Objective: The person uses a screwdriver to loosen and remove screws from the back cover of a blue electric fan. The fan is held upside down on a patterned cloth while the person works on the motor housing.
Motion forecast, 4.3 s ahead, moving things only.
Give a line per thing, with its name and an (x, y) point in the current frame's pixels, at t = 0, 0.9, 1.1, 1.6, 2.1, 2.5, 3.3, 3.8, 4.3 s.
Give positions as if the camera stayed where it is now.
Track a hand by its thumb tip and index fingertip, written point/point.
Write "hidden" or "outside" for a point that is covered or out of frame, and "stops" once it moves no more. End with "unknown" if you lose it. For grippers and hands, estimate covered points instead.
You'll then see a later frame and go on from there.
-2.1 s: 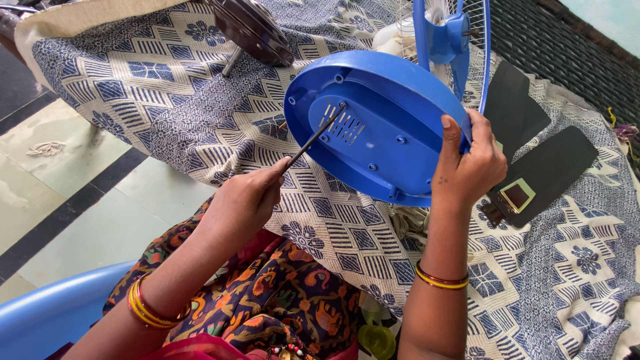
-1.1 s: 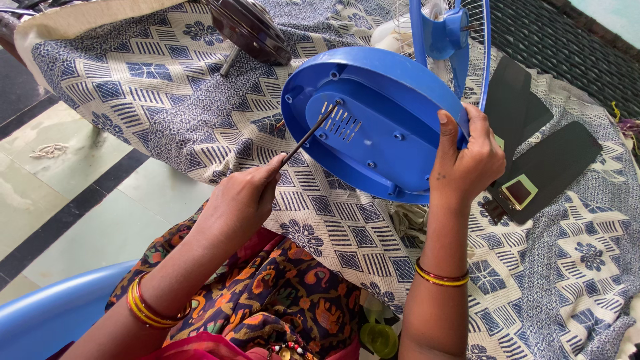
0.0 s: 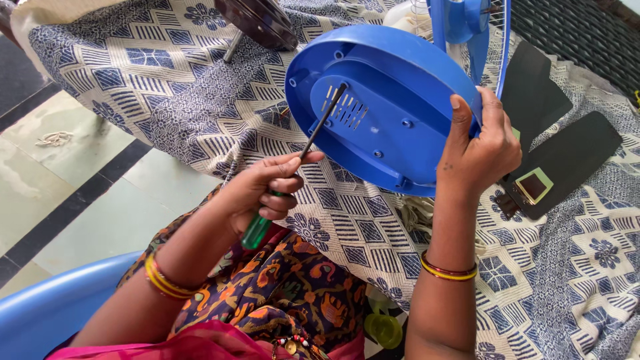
blue table fan: (390, 88) (382, 76) (382, 76) (375, 79) (394, 94) stops
green-handled screwdriver: (295, 165) (314, 220) (334, 232) (341, 232) (334, 228) (334, 223) (352, 233) (365, 247) (365, 246)
left hand: (293, 160)/(319, 157) (316, 229)/(334, 233) (296, 201)/(304, 172) (304, 112)/(293, 52) (316, 128)/(305, 78) (311, 121)/(303, 89) (306, 112)/(306, 84) (306, 114)/(306, 88) (307, 115)/(306, 90)
right hand: (458, 98)/(479, 89) (319, 258)/(313, 234) (333, 257)/(315, 248) (337, 251)/(334, 243) (331, 250)/(331, 241) (333, 242)/(335, 228) (342, 260)/(355, 241) (359, 275)/(367, 255) (360, 275)/(367, 255)

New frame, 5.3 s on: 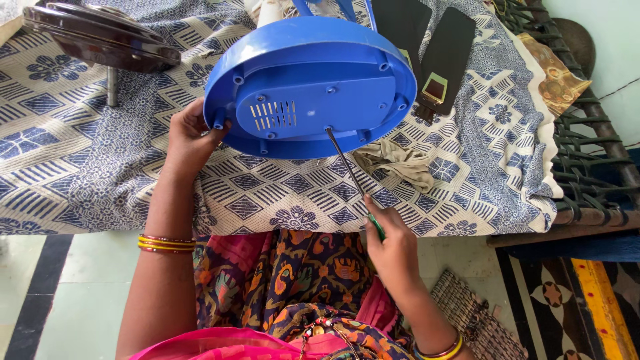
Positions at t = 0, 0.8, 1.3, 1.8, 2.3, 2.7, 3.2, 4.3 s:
green-handled screwdriver: (364, 198) (356, 200) (354, 204) (350, 205) (351, 205) (353, 201) (337, 203) (350, 198)
right hand: (371, 221)/(375, 195) (358, 222)/(361, 204) (359, 230)/(357, 210) (363, 230)/(352, 211) (363, 229)/(352, 212) (373, 225)/(359, 215) (341, 231)/(340, 210) (351, 220)/(353, 201)

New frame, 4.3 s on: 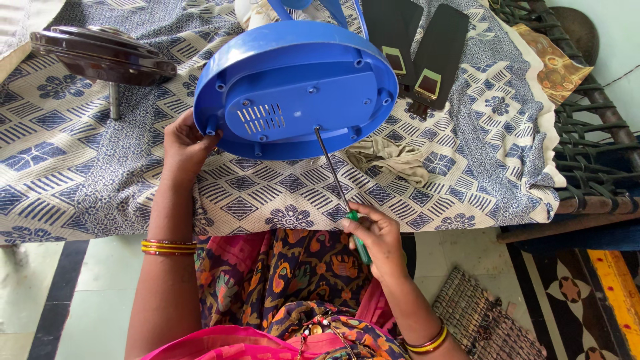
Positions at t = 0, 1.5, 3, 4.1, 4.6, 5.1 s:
right hand: (347, 221)/(348, 202) (367, 228)/(358, 209) (360, 221)/(364, 199) (363, 226)/(354, 209) (364, 225)/(354, 209) (359, 223)/(360, 204)

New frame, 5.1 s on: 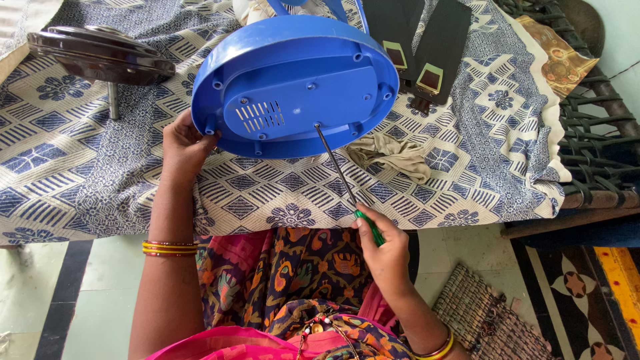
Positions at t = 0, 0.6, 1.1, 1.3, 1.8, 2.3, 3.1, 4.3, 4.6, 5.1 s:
blue table fan: (296, 68) (296, 69) (297, 69) (297, 69) (296, 69) (295, 68) (276, 67) stops
green-handled screwdriver: (353, 197) (352, 202) (352, 199) (351, 199) (352, 197) (370, 187) (403, 137) (385, 133) (381, 134) (381, 167)
left hand: (220, 133)/(216, 111) (220, 133)/(215, 110) (220, 134)/(217, 111) (221, 134)/(217, 112) (220, 134)/(217, 112) (220, 133)/(214, 110) (298, 156)/(297, 152) (421, 310)/(419, 280) (401, 306)/(397, 264) (315, 346)/(292, 245)
right hand: (359, 221)/(360, 202) (359, 228)/(358, 209) (360, 223)/(356, 206) (360, 223)/(356, 206) (357, 220)/(358, 200) (371, 212)/(376, 194) (388, 163)/(387, 155) (375, 167)/(378, 156) (373, 167)/(377, 157) (374, 197)/(372, 185)

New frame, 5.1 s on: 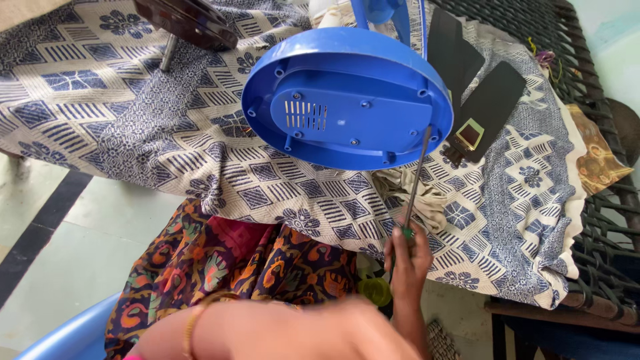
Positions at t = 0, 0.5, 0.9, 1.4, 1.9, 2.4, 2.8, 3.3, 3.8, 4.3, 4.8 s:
green-handled screwdriver: (412, 205) (364, 231) (365, 226) (363, 225) (363, 226) (355, 226) (352, 224) (350, 222) (343, 217) (324, 213) (375, 201)
left hand: outside/(374, 280) (262, 121)/(244, 85) (255, 123)/(250, 98) (255, 122)/(252, 98) (256, 121)/(251, 98) (348, 238)/(358, 231) (343, 270)/(326, 235) (344, 299)/(347, 255) (328, 284)/(331, 255) (314, 261)/(304, 239) (330, 244)/(331, 238)
right hand: (397, 231)/(397, 219) (364, 251)/(360, 232) (364, 247)/(360, 231) (362, 245)/(357, 229) (371, 247)/(360, 228) (362, 253)/(361, 235) (354, 248)/(358, 240) (346, 242)/(350, 237) (358, 218)/(342, 200) (329, 204)/(325, 207) (371, 201)/(358, 206)

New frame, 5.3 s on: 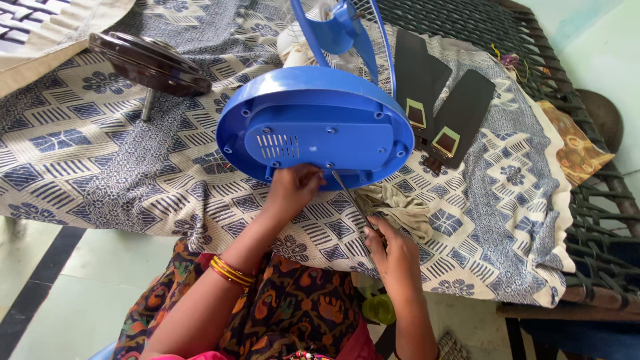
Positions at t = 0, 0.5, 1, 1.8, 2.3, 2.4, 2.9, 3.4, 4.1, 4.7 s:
green-handled screwdriver: (366, 221) (368, 216) (403, 224) (340, 247) (337, 255) (337, 254) (338, 248) stops
left hand: (318, 176)/(322, 171) (315, 182)/(321, 172) (318, 182)/(324, 175) (328, 187)/(331, 186) (306, 170)/(316, 175) (308, 173)/(317, 176) (312, 176)/(321, 178) stops
right hand: (368, 230)/(369, 218) (369, 224)/(370, 211) (382, 221)/(369, 209) (335, 246)/(334, 246) (343, 280)/(326, 269) (344, 276)/(326, 266) (344, 269)/(325, 258) stops

